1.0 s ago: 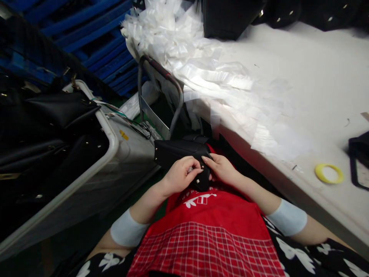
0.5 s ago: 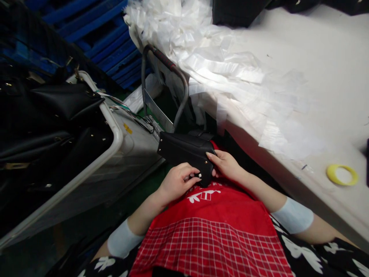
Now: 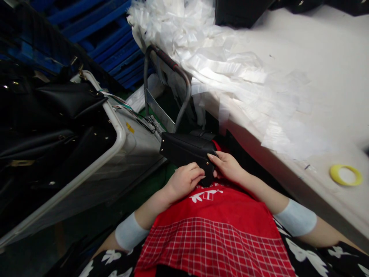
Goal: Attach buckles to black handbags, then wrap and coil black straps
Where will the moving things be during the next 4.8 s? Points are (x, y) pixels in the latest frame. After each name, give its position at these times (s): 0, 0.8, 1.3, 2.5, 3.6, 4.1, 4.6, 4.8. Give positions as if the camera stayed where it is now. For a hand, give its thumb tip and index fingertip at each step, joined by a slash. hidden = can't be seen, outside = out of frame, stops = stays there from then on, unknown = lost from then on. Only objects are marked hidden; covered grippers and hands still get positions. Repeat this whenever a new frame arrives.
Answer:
black handbag with gold clasp: (189, 155) (188, 155) (189, 153) (191, 159) (203, 164) (202, 169) (202, 174) (203, 174)
crumpled bits of protective film: hidden (190, 175) hidden hidden (181, 152) hidden hidden hidden
left hand: (204, 176)/(203, 177) (198, 177)/(199, 173) (198, 175)/(196, 178) (177, 152)/(176, 156) (198, 152)/(198, 149) (197, 154)/(197, 155) (199, 156)/(197, 158) (198, 157)/(195, 163)
right hand: (207, 155)/(212, 164) (207, 154)/(211, 163) (208, 154)/(211, 163) (231, 169)/(223, 167) (202, 165)/(202, 170) (202, 165)/(204, 171) (202, 165)/(210, 175) (203, 166)/(211, 173)

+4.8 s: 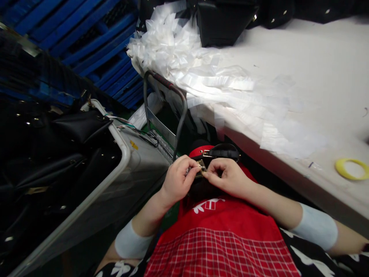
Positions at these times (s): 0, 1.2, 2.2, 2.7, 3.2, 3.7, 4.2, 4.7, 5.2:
black handbag with gold clasp: (206, 183) (206, 181) (209, 168) (212, 167) (208, 163) (208, 171) (205, 174) (205, 174) (205, 170)
crumpled bits of protective film: hidden hidden (194, 182) (201, 184) (194, 184) (186, 185) (180, 168) (181, 173) (182, 177)
left hand: (198, 167)/(197, 172) (202, 166)/(201, 185) (217, 187)/(210, 185) (223, 189)/(217, 192) (216, 184)/(218, 189) (199, 188)/(195, 191) (194, 166)/(196, 166) (200, 171)/(204, 172) (182, 157)/(185, 159)
right hand: (204, 175)/(213, 181) (209, 180)/(223, 186) (206, 184)/(221, 186) (218, 183)/(221, 181) (213, 169)/(221, 175) (214, 164)/(221, 172) (207, 173)/(216, 179) (207, 177)/(214, 183) (210, 192)/(216, 196)

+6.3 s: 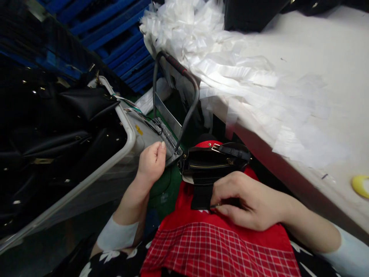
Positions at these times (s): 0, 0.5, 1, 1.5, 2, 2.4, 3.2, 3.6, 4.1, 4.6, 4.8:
left hand: (168, 147)/(166, 159) (191, 167)/(179, 168) (188, 171)/(177, 169) (183, 161)/(175, 165) (183, 157)/(180, 166) (188, 163)/(184, 171) (184, 161)/(179, 169) (185, 171)/(178, 178) (190, 154)/(190, 160) (205, 152)/(206, 149) (202, 151)/(203, 150)
right hand: (222, 208)/(219, 218) (193, 164)/(192, 159) (189, 169)/(189, 165) (191, 158)/(196, 163) (195, 160)/(201, 163) (192, 169)/(195, 171) (190, 165)/(192, 166) (201, 140)/(198, 154) (198, 161)/(195, 156) (199, 168)/(196, 166) (198, 166)/(196, 166)

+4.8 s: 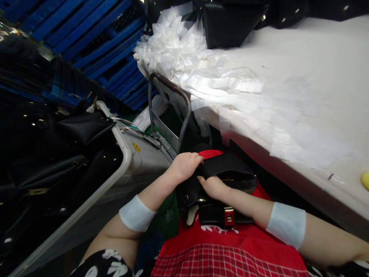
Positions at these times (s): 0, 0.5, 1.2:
left hand: (199, 162)/(200, 161) (197, 165)/(196, 167) (195, 161)/(193, 163)

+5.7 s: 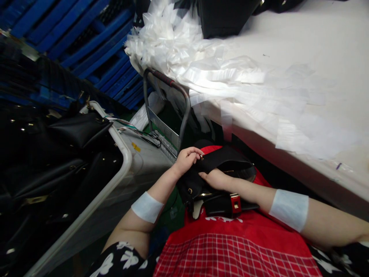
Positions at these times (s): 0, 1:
black handbag with gold clasp: (216, 178) (204, 153)
left hand: (198, 153)/(202, 155) (145, 146)/(147, 153)

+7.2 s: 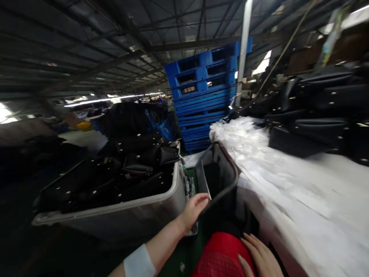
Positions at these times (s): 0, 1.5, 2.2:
black handbag with straps: (300, 142) (302, 141) outside
left hand: (209, 201)/(211, 198) (285, 203)/(279, 186) (233, 184)/(229, 168)
right hand: (242, 260)/(241, 244) (330, 158)/(334, 158) unknown

